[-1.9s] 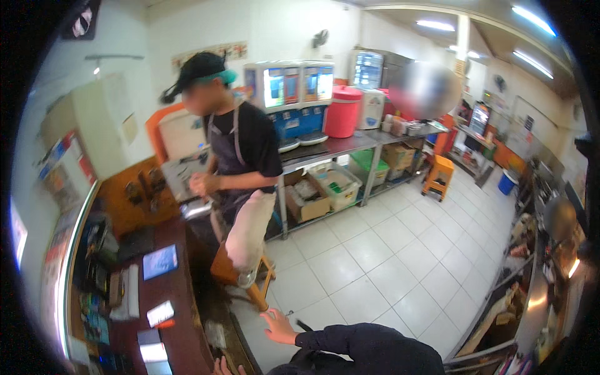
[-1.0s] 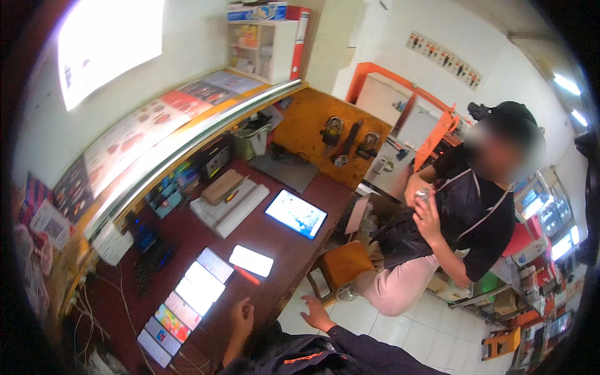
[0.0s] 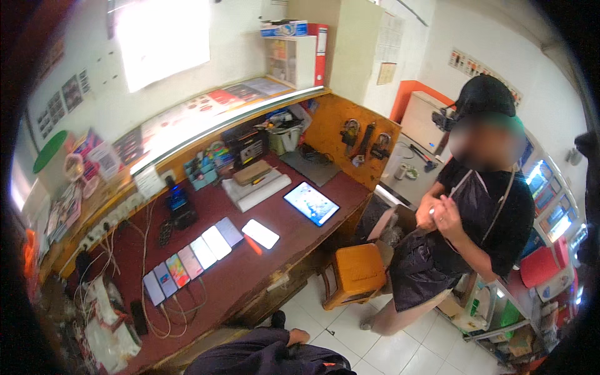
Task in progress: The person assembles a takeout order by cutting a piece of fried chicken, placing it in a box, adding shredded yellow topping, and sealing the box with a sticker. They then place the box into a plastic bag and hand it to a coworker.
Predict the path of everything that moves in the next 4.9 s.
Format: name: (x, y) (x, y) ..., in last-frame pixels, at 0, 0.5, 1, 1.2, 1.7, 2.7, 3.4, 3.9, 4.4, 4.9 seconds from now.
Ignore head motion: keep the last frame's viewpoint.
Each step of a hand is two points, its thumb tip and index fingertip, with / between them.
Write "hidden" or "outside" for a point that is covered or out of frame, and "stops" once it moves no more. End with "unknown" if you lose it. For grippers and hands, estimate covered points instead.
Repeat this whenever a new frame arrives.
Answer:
left hand: (302, 347)/(307, 342) (280, 337)/(279, 335) (267, 327)/(267, 326) (269, 324)/(269, 323) (282, 328)/(281, 328) (391, 348)/(384, 347) unknown
right hand: (345, 365)/(347, 362) (356, 366)/(357, 360) (337, 345)/(339, 341) (338, 346)/(340, 341) outside outside outside unknown

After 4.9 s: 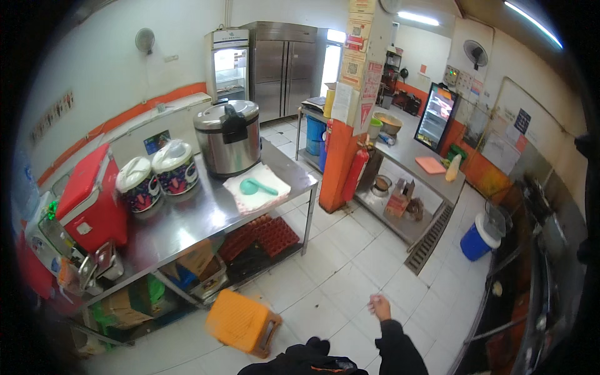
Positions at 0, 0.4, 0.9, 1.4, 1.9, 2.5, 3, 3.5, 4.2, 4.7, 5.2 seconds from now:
left hand: (258, 363)/(250, 364) (299, 299)/(294, 300) (330, 205)/(328, 204) (302, 138)/(301, 139) (274, 137)/(268, 141) (224, 119)/(220, 122) (199, 155)/(197, 160) (188, 172)/(189, 178) (117, 184)/(117, 190) (99, 206)/(101, 211) (62, 225)/(63, 230)
right hand: (373, 304)/(372, 304) (394, 320)/(393, 323) (348, 190)/(348, 190) (324, 154)/(324, 153) (284, 143)/(283, 145) (238, 137)/(237, 139) (210, 138)/(212, 138) (149, 154)/(148, 157) (121, 167)/(120, 169) (86, 189)/(85, 191) (74, 199)/(75, 201)

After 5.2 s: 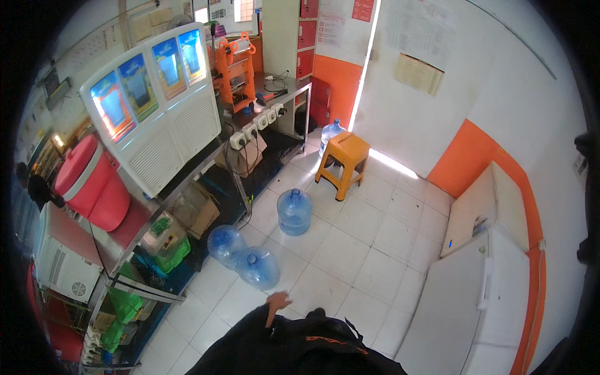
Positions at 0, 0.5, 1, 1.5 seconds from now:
left hand: (293, 303)/(286, 296) (271, 288)/(265, 289) (330, 151)/(328, 149) (297, 109)/(296, 111)
right hand: (362, 361)/(365, 358) (361, 200)/(362, 196) (375, 201)/(377, 204) (329, 111)/(329, 111)

